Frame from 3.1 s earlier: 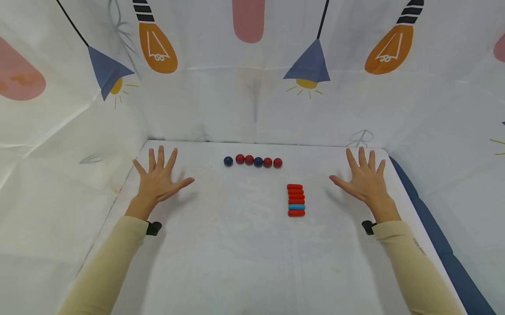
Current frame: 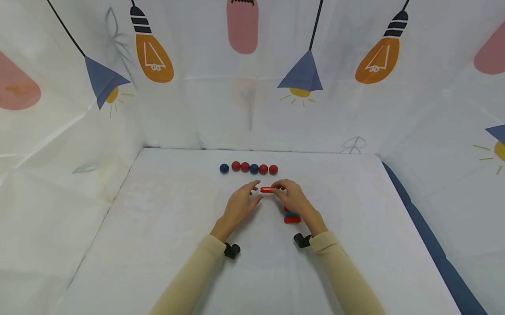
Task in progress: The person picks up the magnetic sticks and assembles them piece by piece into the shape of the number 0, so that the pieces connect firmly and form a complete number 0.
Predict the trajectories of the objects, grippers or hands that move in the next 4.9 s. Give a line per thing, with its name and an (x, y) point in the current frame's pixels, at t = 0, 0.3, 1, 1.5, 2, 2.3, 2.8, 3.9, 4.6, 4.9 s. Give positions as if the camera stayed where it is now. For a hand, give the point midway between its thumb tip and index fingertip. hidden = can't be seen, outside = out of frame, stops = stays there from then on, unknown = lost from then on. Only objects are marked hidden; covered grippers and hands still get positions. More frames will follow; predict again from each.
red magnetic stick: (268, 190) (261, 194) (255, 204) stops
left hand: (262, 190) (258, 195) (252, 206) (252, 206) (252, 206) (246, 200) (226, 171) (223, 167) (228, 168) (229, 168)
right hand: (273, 190) (265, 194) (259, 207) stops

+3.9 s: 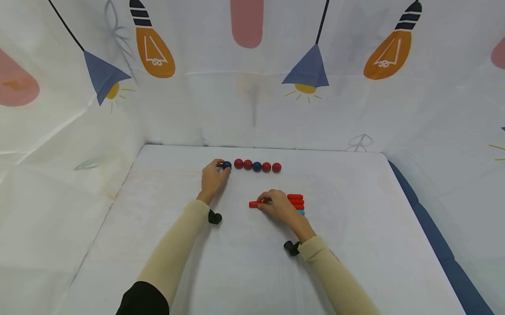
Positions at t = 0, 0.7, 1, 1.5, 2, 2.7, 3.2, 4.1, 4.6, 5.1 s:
dark blue magnetic ball: (226, 165) (231, 166) (231, 165) (232, 168) (239, 179) (243, 196) stops
left hand: (226, 165) (231, 166) (231, 166) (231, 168) (238, 179) (243, 197) stops
right hand: (258, 207) (258, 206) (258, 206) (258, 206) (257, 206) (257, 206) (259, 202) (257, 199) (258, 199) (266, 185)

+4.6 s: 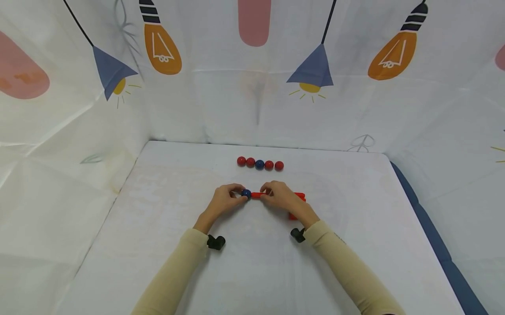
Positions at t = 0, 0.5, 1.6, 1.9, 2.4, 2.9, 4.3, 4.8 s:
red magnetic ball: (279, 165) (279, 165) (279, 165) (279, 166) (262, 183) (262, 183) (253, 185) (266, 188)
right hand: (261, 196) (269, 183) (281, 166) (282, 167) (285, 172) (263, 181) (254, 185) (269, 189)

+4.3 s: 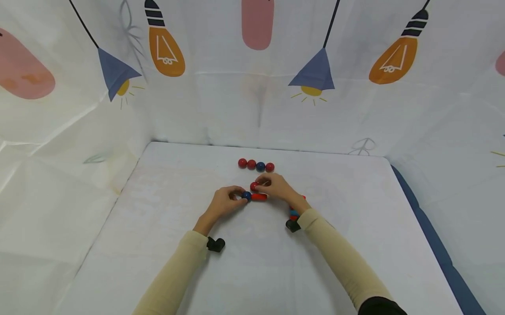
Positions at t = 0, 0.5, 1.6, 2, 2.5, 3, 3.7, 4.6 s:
red magnetic ball: (255, 186) (268, 189) (271, 195) stops
right hand: (256, 186) (270, 191) (272, 196) (268, 195) (268, 195) (293, 194) (304, 199) (298, 199)

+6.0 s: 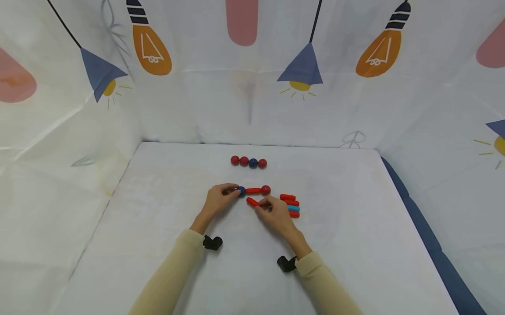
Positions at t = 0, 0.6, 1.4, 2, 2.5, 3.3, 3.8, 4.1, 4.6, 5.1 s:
red magnetic stick: (253, 203) (248, 200) (241, 204) (240, 204) (239, 204) (240, 204) stops
red magnetic ball: (235, 160) (235, 160) (235, 160) (235, 160) (235, 160) (235, 160) (235, 160) (235, 160) (232, 163) (231, 172)
left hand: (239, 190) (239, 190) (239, 191) (239, 191) (239, 190) (235, 180) (232, 162) (236, 161) (232, 163) (230, 172)
right hand: (257, 209) (251, 205) (241, 209) (252, 193) (255, 193) stops

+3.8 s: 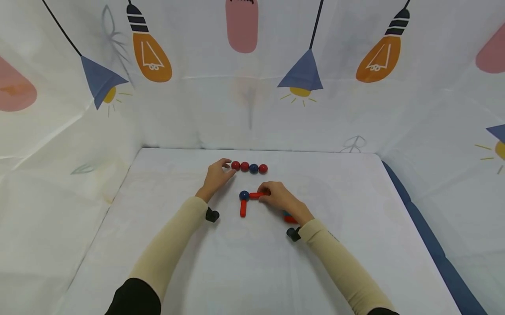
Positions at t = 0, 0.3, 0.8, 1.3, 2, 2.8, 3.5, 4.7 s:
red magnetic ball: (235, 165) (236, 165) (232, 168) (231, 177) (232, 208) (240, 219) (246, 218) (246, 219)
left hand: (233, 167) (236, 166) (232, 168) (230, 177) (231, 211) (239, 221) (245, 222) (244, 219)
right hand: (258, 198) (259, 197) (259, 197) (257, 197) (257, 195) (258, 195) (257, 195) (270, 191)

